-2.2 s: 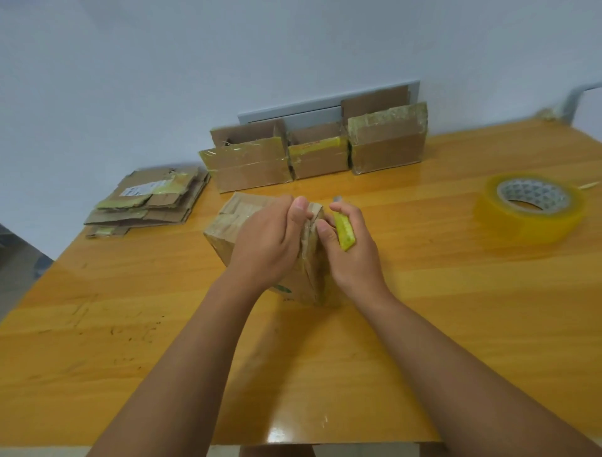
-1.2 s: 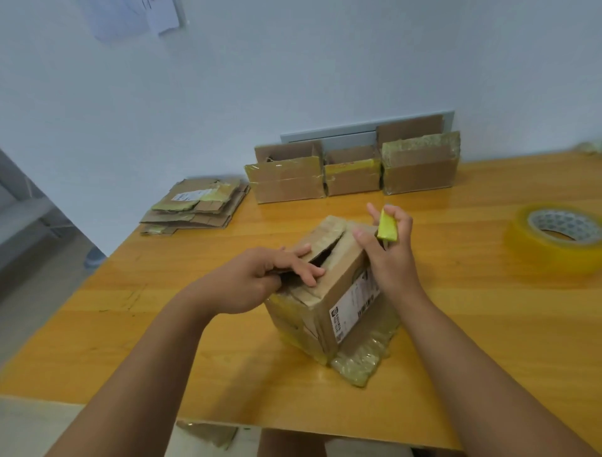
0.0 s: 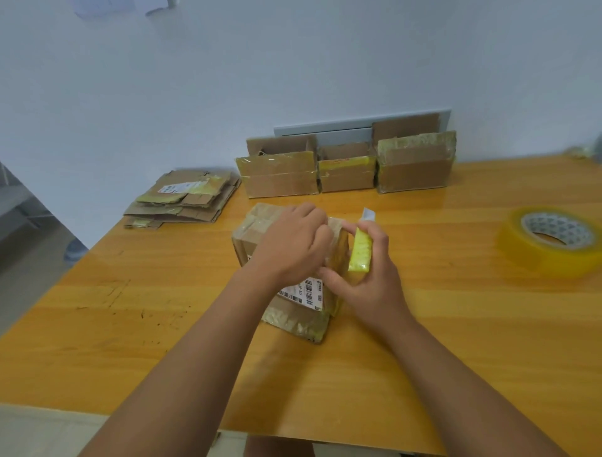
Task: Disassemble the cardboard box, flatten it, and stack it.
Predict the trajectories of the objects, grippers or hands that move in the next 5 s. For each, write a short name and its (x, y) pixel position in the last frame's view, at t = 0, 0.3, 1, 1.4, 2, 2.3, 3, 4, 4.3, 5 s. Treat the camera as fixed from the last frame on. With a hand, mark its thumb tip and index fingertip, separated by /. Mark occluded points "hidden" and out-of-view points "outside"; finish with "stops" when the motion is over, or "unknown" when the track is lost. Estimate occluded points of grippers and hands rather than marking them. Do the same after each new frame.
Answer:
cardboard box with green print: (292, 264) (291, 266) (291, 268) (290, 267) (291, 267) (290, 267) (291, 266) (291, 263) (292, 262) (268, 266)
yellow utility knife: (362, 245) (402, 245) (364, 246) (372, 256) (369, 252) (373, 257) (371, 256) (375, 260) (376, 232) (322, 256)
left hand: (327, 224)/(320, 237) (313, 229)/(312, 239) (314, 227)/(316, 235) (314, 226)/(314, 237) (314, 227)/(317, 236) (315, 226)/(316, 236) (315, 223)/(316, 233) (313, 218)/(316, 228) (315, 213)/(311, 226) (250, 259)/(270, 254)
right hand: (319, 272)/(351, 225) (386, 233)/(373, 228) (351, 244)/(352, 237) (355, 250)/(360, 246) (350, 248)/(359, 241) (356, 254)/(363, 242) (354, 254)/(354, 241) (362, 261)/(354, 248) (357, 220)/(357, 206) (291, 256)/(318, 237)

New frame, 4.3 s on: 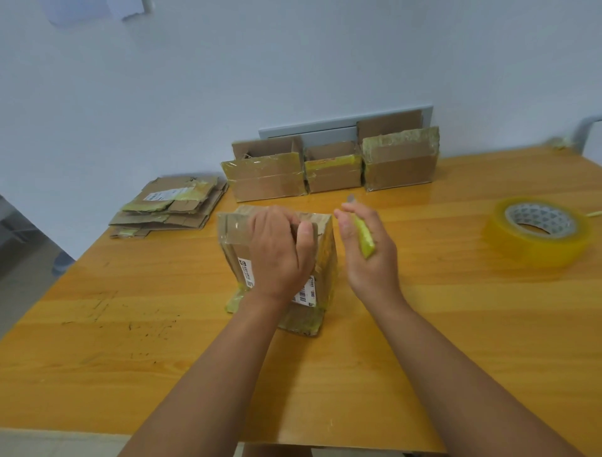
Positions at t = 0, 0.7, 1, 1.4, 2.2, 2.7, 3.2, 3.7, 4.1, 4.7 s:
cardboard box with green print: (278, 266) (255, 270) (256, 271) (256, 268) (258, 272) (257, 269) (247, 265) (267, 218) (258, 241) (252, 274)
yellow utility knife: (361, 231) (308, 258) (310, 269) (318, 264) (341, 237) (312, 243) (319, 231) (351, 203) (334, 224) (331, 264)
left hand: (299, 215)/(296, 228) (236, 264)/(256, 258) (238, 245)/(262, 236) (265, 233)/(275, 217) (298, 257)/(306, 221) (258, 238)/(233, 198) (202, 194)/(207, 217) (195, 204)/(213, 217) (209, 241)/(213, 238) (174, 265)/(213, 281)
right hand: (341, 220)/(341, 206) (277, 259)/(303, 239) (283, 277)/(299, 259) (286, 271)/(303, 248) (327, 239)/(323, 200) (273, 253)/(295, 243) (295, 245)/(301, 229) (297, 223)/(338, 181) (305, 248)/(311, 221) (312, 289)/(310, 270)

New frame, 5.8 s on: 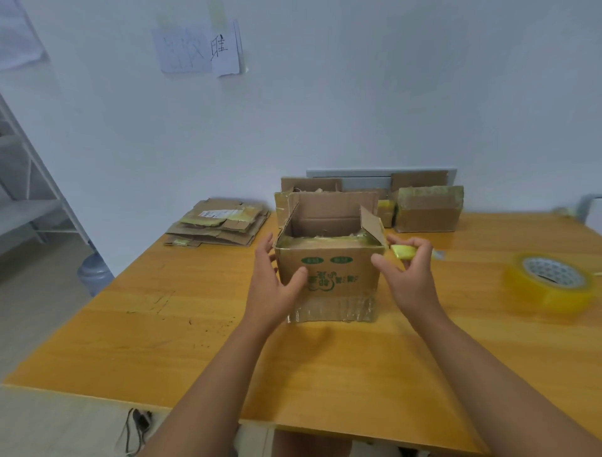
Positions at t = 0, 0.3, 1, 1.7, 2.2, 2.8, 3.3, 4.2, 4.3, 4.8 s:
cardboard box with green print: (330, 259) (332, 258) (332, 260) (333, 255) (323, 265) (334, 311) (328, 312) (330, 310) (330, 311) (323, 323)
yellow utility knife: (416, 253) (407, 214) (405, 231) (412, 225) (419, 229) (383, 271) (359, 289) (377, 293) (377, 292) (374, 289)
left hand: (305, 268)/(272, 229) (309, 235)/(291, 212) (309, 247)/(291, 238) (299, 252)/(286, 252) (262, 229)/(241, 213) (334, 307)/(322, 283) (332, 307)/(325, 284) (346, 323)/(326, 291) (346, 323)/(326, 291) (295, 298)/(278, 277)
right hand: (373, 256)/(398, 245) (354, 228)/(386, 207) (385, 245)/(384, 231) (364, 248)/(385, 206) (372, 236)/(401, 222) (361, 291)/(373, 271) (345, 304)/(348, 283) (352, 303)/(366, 280) (351, 303)/(366, 280) (344, 316)/(357, 297)

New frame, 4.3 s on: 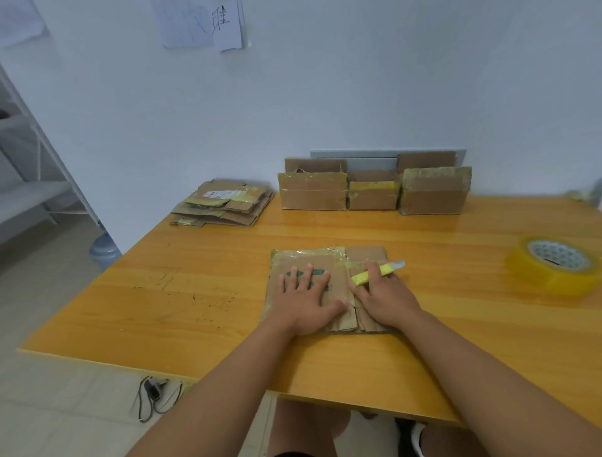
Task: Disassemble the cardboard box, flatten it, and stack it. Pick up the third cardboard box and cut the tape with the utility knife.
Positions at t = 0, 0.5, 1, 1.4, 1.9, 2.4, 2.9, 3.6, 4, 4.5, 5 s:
cardboard box with green print: (330, 289) (323, 301) (312, 321) (269, 256) (245, 258) (227, 241) (205, 224) (215, 181) (232, 190) (231, 194) (230, 195)
yellow utility knife: (377, 272) (374, 268) (372, 263) (351, 255) (303, 239) (275, 204) (246, 243) (244, 191) (248, 207) (255, 206) (316, 221)
left hand: (345, 301)/(327, 270) (296, 276)/(279, 256) (305, 307)/(276, 266) (254, 254)/(213, 248) (211, 252)/(177, 242) (201, 248)/(200, 228) (187, 233)/(157, 219) (207, 188)/(183, 178) (218, 209)/(200, 201) (240, 211)/(230, 201) (243, 208)/(238, 207)
right hand: (351, 282)/(367, 260) (344, 294)/(357, 276) (340, 290)/(356, 263) (311, 258)/(333, 248) (289, 257)/(286, 243) (265, 224)/(260, 212) (240, 258)/(230, 229) (245, 205)/(235, 177) (235, 218)/(239, 197) (241, 218)/(244, 201) (296, 231)/(305, 225)

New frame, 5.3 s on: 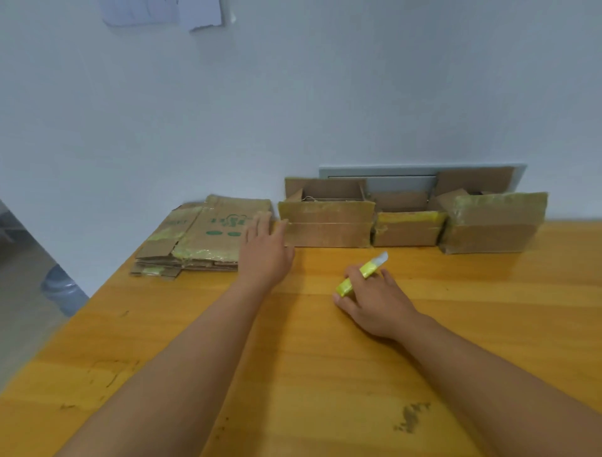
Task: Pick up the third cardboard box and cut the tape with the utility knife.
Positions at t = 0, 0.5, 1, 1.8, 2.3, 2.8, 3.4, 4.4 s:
yellow utility knife: (362, 273) (376, 277) (426, 283) (564, 349) (597, 359) (587, 324) (532, 335) (529, 334)
cardboard box with yellow-taped barcode label: (327, 215) (329, 214) (345, 228) (461, 316) (470, 342) (454, 345) (452, 349) (471, 357)
left hand: (291, 243)/(283, 217) (328, 214)/(322, 199) (303, 219)/(299, 221) (415, 293)/(402, 247) (437, 290)/(404, 239) (428, 285)/(383, 244) (438, 310)/(384, 256) (466, 325)/(407, 260)
right hand: (334, 292)/(345, 279) (349, 291)/(360, 280) (385, 288)/(402, 268) (490, 340)/(518, 323) (505, 349)/(538, 324) (496, 320)/(525, 307) (492, 334)/(521, 301) (515, 326)/(517, 289)

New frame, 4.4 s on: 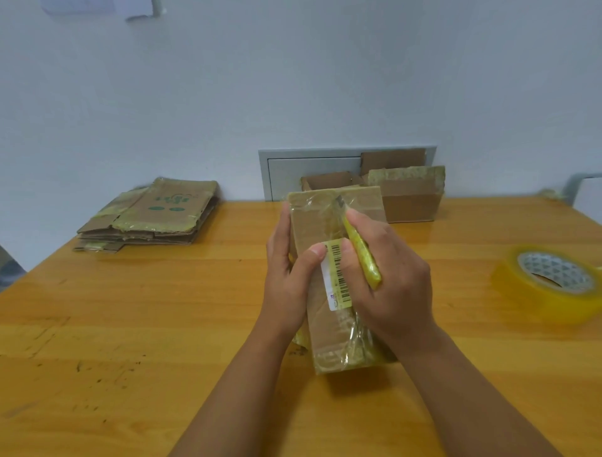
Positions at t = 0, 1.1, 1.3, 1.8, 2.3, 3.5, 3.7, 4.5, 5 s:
yellow utility knife: (359, 244) (365, 247) (367, 259) (371, 265) (354, 245) (362, 261) (361, 260) (371, 264) (375, 276)
cardboard box with yellow-taped barcode label: (340, 280) (346, 278) (349, 278) (346, 275) (349, 311) (357, 311) (356, 310) (356, 311) (361, 311)
left hand: (325, 247)/(296, 207) (328, 246)/(302, 209) (328, 248)/(305, 211) (327, 244)/(292, 208) (317, 265)/(306, 231) (316, 279)/(325, 257) (319, 279)/(327, 258) (319, 276)/(329, 265) (327, 282)/(338, 265)
right hand: (349, 238)/(352, 210) (354, 241)/(352, 219) (357, 252)/(354, 229) (358, 261)/(355, 231) (341, 244)/(331, 234) (352, 263)/(338, 257) (344, 261)/(340, 259) (353, 265)/(354, 271) (358, 270)/(358, 275)

